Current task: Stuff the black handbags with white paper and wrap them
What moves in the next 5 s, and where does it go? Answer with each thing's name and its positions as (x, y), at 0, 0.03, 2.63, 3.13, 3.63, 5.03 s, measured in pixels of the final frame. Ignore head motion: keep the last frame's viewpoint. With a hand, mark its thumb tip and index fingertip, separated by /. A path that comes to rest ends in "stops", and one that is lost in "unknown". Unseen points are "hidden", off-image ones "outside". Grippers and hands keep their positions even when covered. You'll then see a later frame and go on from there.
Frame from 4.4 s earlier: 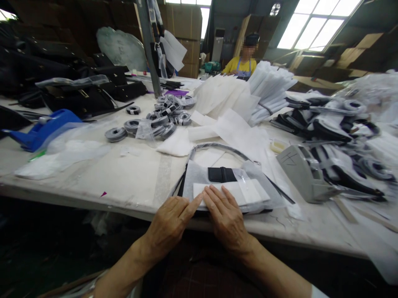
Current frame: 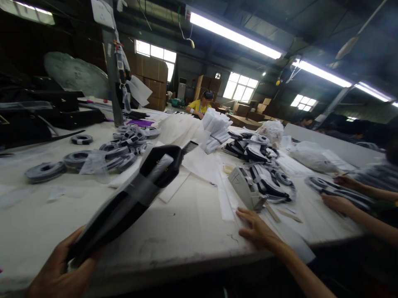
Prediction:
black handbag wrapped in white foam: hidden hidden hidden hidden (127, 199) (167, 228)
long thin white wrapping strip: (225, 199) (225, 199) (230, 204) (219, 225) (223, 199) (223, 199)
right hand: (241, 228)/(236, 212) (242, 230)/(236, 215) (240, 204)/(239, 209) (218, 218)/(218, 222) (138, 280)/(143, 278) (204, 199)/(201, 193)

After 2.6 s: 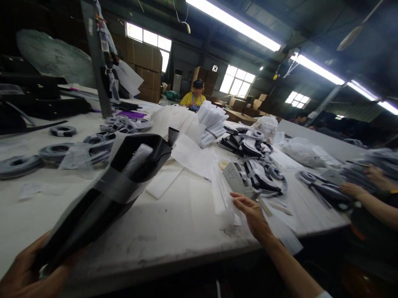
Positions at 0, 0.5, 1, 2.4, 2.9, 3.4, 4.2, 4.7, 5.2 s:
black handbag wrapped in white foam: hidden hidden (113, 195) (156, 226) (156, 233) (157, 224) (145, 223) (151, 221) (156, 221)
translucent white wrapping strip: (164, 181) (164, 181) (164, 181) (164, 181) (164, 181) (164, 181) (147, 187) (136, 177) (114, 238)
long thin white wrapping strip: (224, 199) (211, 221) (217, 195) (217, 195) (217, 195) hidden hidden hidden hidden
right hand: (234, 200)/(232, 204) (211, 214)/(211, 218) (121, 286)/(127, 281) (197, 194)/(195, 189) (223, 210)/(224, 216) (147, 189)/(144, 185) (142, 184)/(154, 182) (139, 186)/(145, 182) (131, 229)/(123, 231)

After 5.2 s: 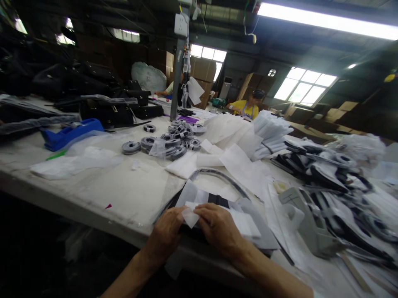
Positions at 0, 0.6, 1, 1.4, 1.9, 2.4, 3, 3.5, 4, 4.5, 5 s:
black handbag wrapped in white foam: (216, 219) (219, 220) (233, 218) (236, 227) (234, 223) (232, 227) (233, 228) (236, 228) (234, 224) (233, 222) (237, 225)
translucent white wrapping strip: (190, 218) (195, 224) (217, 251) (226, 257) (220, 257) (220, 266) (217, 261) (216, 272) (217, 230) (216, 224) (215, 221)
left hand: (180, 223)/(191, 210) (180, 220)/(196, 211) (200, 228)/(209, 219) (207, 244)/(217, 234) (202, 251)/(216, 241) (210, 247)/(219, 245) (207, 246)/(219, 245) (209, 247)/(219, 246) (215, 245)/(217, 245) (209, 229)/(212, 234) (222, 254)/(229, 242)
right hand: (196, 216)/(190, 215) (180, 269)/(171, 253) (213, 265)/(201, 267) outside/(221, 295) (224, 254)/(219, 250) (222, 246)/(217, 248) (221, 284)/(211, 276) (224, 290)/(212, 294) (224, 235)/(215, 236) (216, 221)/(218, 228) (215, 222)/(217, 224)

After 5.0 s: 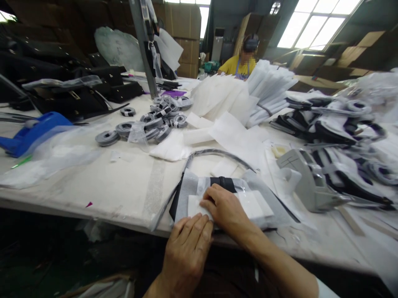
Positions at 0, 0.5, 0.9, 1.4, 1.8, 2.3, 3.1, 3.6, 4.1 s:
black handbag wrapped in white foam: (225, 203) (227, 205) (222, 206) (220, 204) (220, 201) (224, 210) (215, 208) (219, 206) (220, 204)
piece of clear tape: hidden hidden hidden hidden (362, 203) (288, 213) (191, 192) (201, 191) (204, 190)
left hand: (208, 236)/(215, 223) (206, 238)/(212, 220) (201, 237)/(212, 220) (200, 234)/(213, 221) (198, 233)/(212, 220) (205, 236)/(214, 220) (203, 236)/(211, 220) (204, 235)/(212, 220) (200, 227)/(212, 219)
right hand: (203, 202)/(205, 204) (202, 199)/(203, 199) (349, 181)/(341, 181) unknown

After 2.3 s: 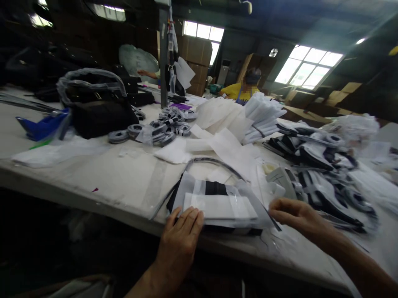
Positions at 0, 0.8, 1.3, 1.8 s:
black handbag wrapped in white foam: (216, 206) (209, 203) (212, 204) (213, 203)
piece of clear tape: (267, 210) (189, 189) (198, 189) (201, 189)
right hand: (271, 213)/(273, 219) (196, 196)/(193, 182) (206, 192)/(202, 184) (239, 237)/(232, 189)

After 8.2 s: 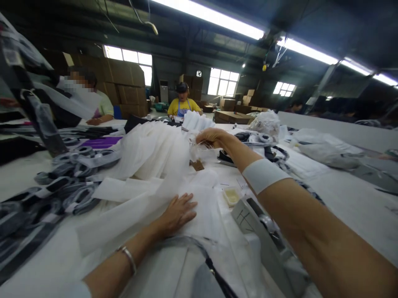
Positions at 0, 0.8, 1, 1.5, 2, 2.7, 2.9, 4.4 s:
brown tag in clear sleeve: hidden (67, 275) (98, 267) (51, 284) hidden hidden hidden hidden
brown tag in clear sleeve: hidden (30, 283) (52, 288) outside stops
left hand: (196, 216)/(197, 204) outside outside unknown

